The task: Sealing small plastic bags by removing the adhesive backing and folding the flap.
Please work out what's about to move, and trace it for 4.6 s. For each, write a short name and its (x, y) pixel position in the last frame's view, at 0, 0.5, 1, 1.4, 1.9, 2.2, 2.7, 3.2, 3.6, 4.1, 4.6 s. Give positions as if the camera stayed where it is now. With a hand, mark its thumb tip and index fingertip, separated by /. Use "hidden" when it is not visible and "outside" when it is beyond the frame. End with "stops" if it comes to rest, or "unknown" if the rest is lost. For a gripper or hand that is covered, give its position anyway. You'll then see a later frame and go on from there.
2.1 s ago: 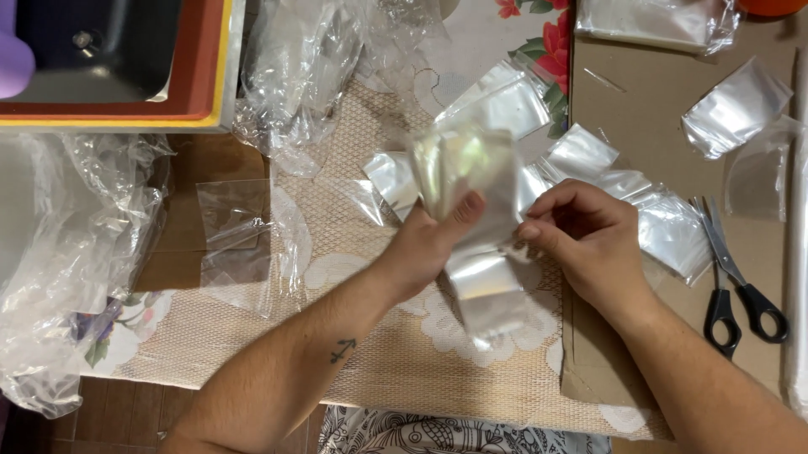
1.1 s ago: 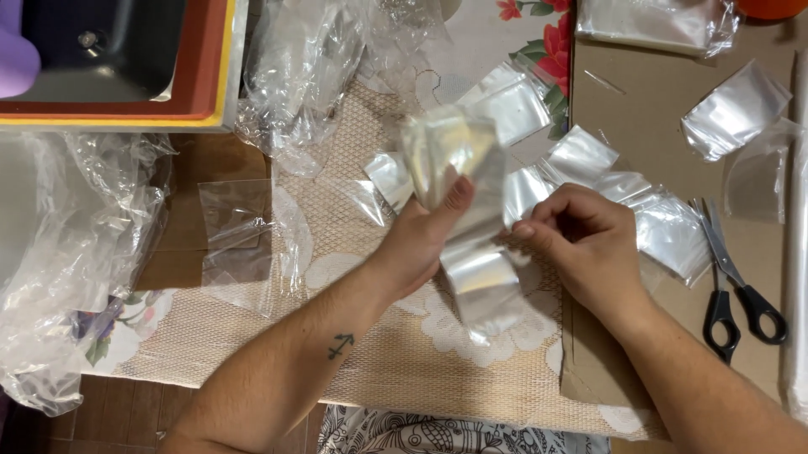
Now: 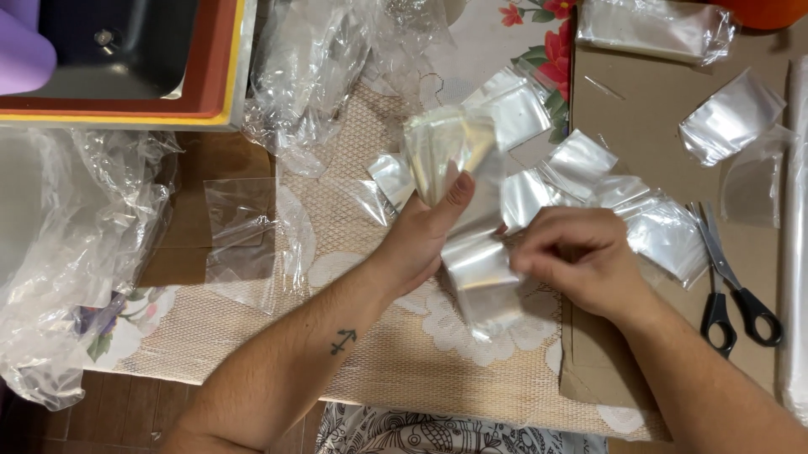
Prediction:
stack of small clear plastic bags: (465, 202) (509, 158) (504, 149) (485, 155) (539, 126) (521, 112) (511, 110) (544, 126) (505, 117) (499, 119) (525, 127)
left hand: (480, 174)/(476, 168) (523, 172)/(538, 167) (512, 148)/(514, 142) (497, 147)/(492, 122) (574, 147)/(584, 126) (540, 125)/(551, 81) (531, 99)/(527, 60) (578, 147)/(601, 106) (511, 87)/(544, 72) (503, 74)/(548, 109) (572, 131)/(598, 115)
right hand: (508, 264)/(513, 260) (527, 188)/(566, 166) (579, 159)/(579, 149) (582, 188)/(603, 150) (577, 146)/(612, 122) (607, 135)/(634, 120) (620, 162)/(666, 113) (590, 150)/(618, 115) (607, 196)/(624, 171) (582, 293)/(559, 239) (570, 145)/(573, 142)

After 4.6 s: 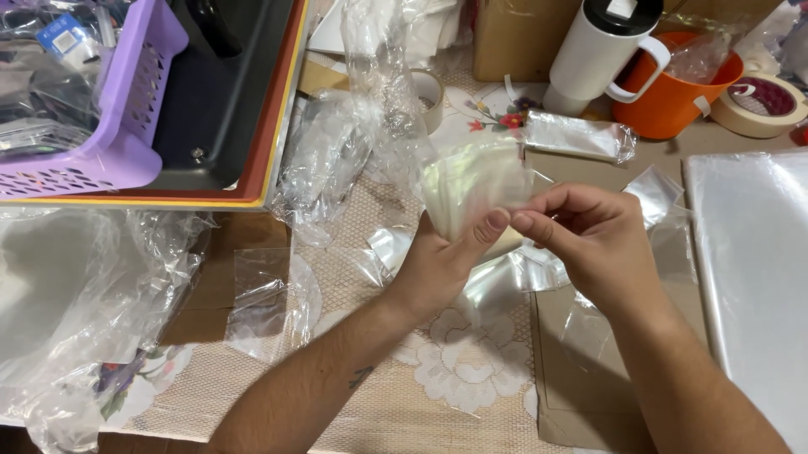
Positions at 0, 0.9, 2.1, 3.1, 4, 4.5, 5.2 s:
stack of small clear plastic bags: (482, 208) (488, 223) (484, 219) (475, 206) (462, 198) (442, 189) (497, 213)
left hand: (507, 211)/(529, 200) (507, 230)/(529, 218) (497, 217)/(508, 188) (489, 209)/(503, 178) (469, 188)/(480, 152) (438, 169)/(449, 155) (517, 240)/(529, 209)
right hand: (515, 220)/(518, 218) (523, 247)/(540, 230) (522, 243)/(538, 224) (524, 247)/(537, 221) (544, 230)/(538, 227) (477, 289)/(464, 262) (517, 235)/(537, 226)

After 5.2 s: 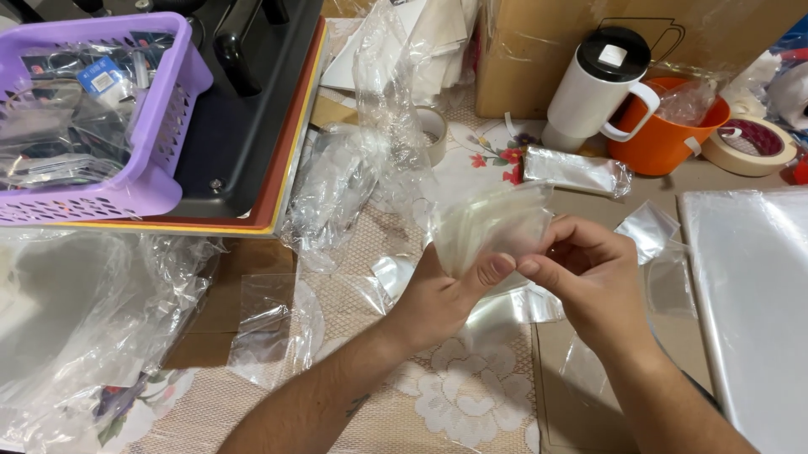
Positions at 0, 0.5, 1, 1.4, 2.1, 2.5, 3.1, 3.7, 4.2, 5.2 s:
stack of small clear plastic bags: (495, 242) (472, 229) (453, 224) (482, 239) (452, 225) (485, 238) (445, 222) (479, 238) (439, 215) (467, 231)
left hand: (512, 267)/(524, 239) (479, 242)/(487, 219) (460, 214)/(467, 190) (500, 257)/(508, 232) (467, 210)/(464, 180) (499, 263)/(511, 244) (472, 211)/(469, 181) (495, 245)/(507, 227) (443, 204)/(446, 183) (488, 235)/(488, 222)
right hand: (514, 263)/(533, 255) (524, 245)/(521, 237) (510, 276)/(520, 259) (516, 251)/(518, 252) (502, 282)/(499, 292) (506, 262)/(524, 258) (500, 315)/(488, 322) (518, 252)/(521, 252) (502, 324)/(485, 305) (523, 242)/(526, 228)

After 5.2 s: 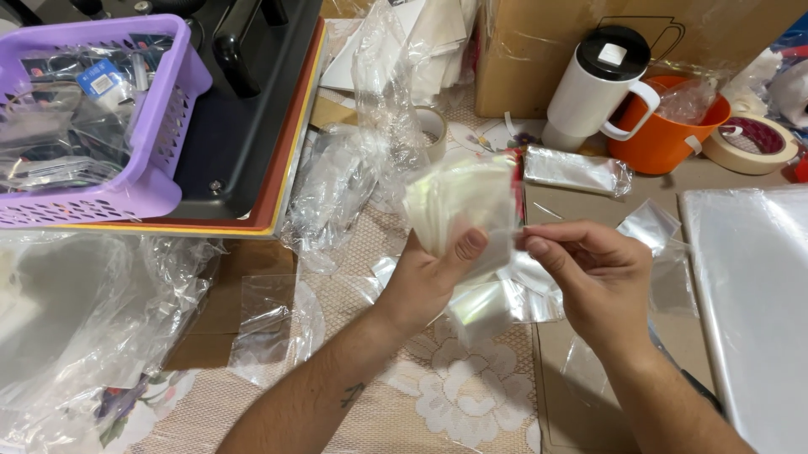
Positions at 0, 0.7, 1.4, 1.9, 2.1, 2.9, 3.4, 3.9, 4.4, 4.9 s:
stack of small clear plastic bags: (467, 230) (436, 212) (484, 238) (440, 216) (458, 224) (459, 220) (468, 226) (451, 216) (446, 215) (442, 214)
left hand: (488, 233)/(488, 220) (437, 206)/(441, 185) (503, 255)/(514, 242) (451, 203)/(452, 181) (480, 226)/(477, 198) (474, 225)/(473, 200) (506, 250)/(493, 212) (473, 221)/(472, 190) (473, 213)/(465, 179) (469, 209)/(470, 183)
right hand: (523, 240)/(525, 227) (500, 319)/(501, 316) (503, 251)/(514, 247) (535, 280)/(499, 316) (504, 255)/(516, 239) (518, 234)/(524, 225) (531, 230)/(540, 215) (533, 234)/(555, 204) (498, 276)/(520, 236) (493, 302)/(500, 287)

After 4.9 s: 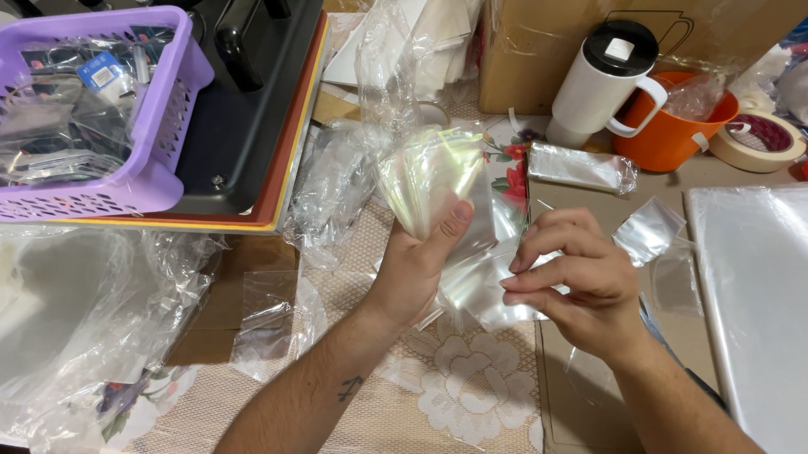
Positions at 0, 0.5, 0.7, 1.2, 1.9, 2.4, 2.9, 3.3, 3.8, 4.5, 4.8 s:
stack of small clear plastic bags: (447, 212) (465, 220) (465, 220) (457, 216) (481, 235) (459, 219) (488, 238) (456, 214) (473, 227) (456, 213) (487, 236)
left hand: (476, 207)/(476, 181) (501, 236)/(493, 198) (496, 233)/(492, 195) (475, 220)/(483, 198) (506, 250)/(520, 234) (479, 226)/(481, 197) (515, 252)/(530, 240) (479, 216)/(479, 189) (495, 239)/(503, 214) (470, 216)/(475, 193) (497, 242)/(499, 218)
right hand: (499, 302)/(506, 287) (509, 261)/(540, 211) (509, 260)/(530, 222) (575, 262)/(537, 284) (528, 245)/(523, 247) (544, 274)/(528, 291) (516, 252)/(528, 256) (527, 240)/(519, 237) (517, 266)/(529, 245) (562, 276)/(544, 322) (506, 264)/(526, 252)

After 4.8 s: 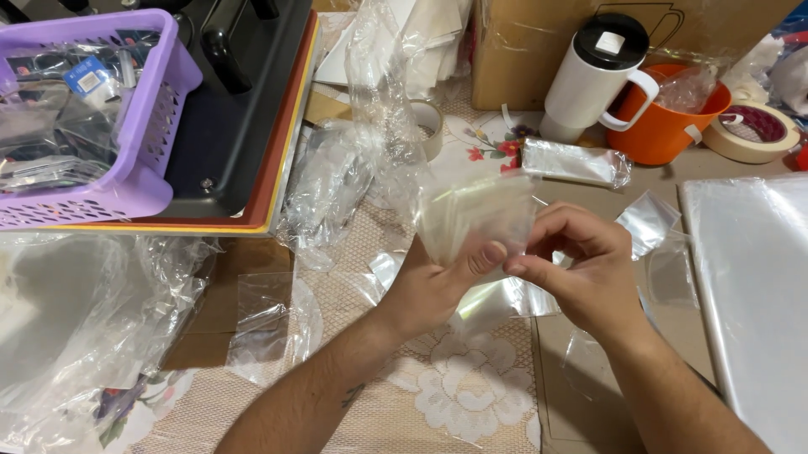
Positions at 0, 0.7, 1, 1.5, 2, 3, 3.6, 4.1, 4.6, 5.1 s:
stack of small clear plastic bags: (480, 235) (453, 215) (481, 237) (476, 229) (471, 230) (463, 224) (474, 232) (433, 207) (467, 222) (404, 194)
left hand: (489, 240)/(492, 216) (469, 218)/(469, 194) (494, 254)/(506, 235) (489, 238)/(499, 232) (490, 234)/(503, 212) (478, 224)/(475, 192) (492, 238)/(503, 223) (438, 192)/(447, 161) (484, 249)/(487, 220) (417, 183)/(426, 174)
right hand: (500, 262)/(520, 250) (539, 300)/(528, 331) (508, 268)/(527, 249) (523, 240)/(521, 248) (514, 263)/(530, 250) (513, 273)/(528, 272) (520, 249)/(512, 247) (515, 307)/(503, 298) (455, 303)/(442, 279) (476, 327)/(473, 334)

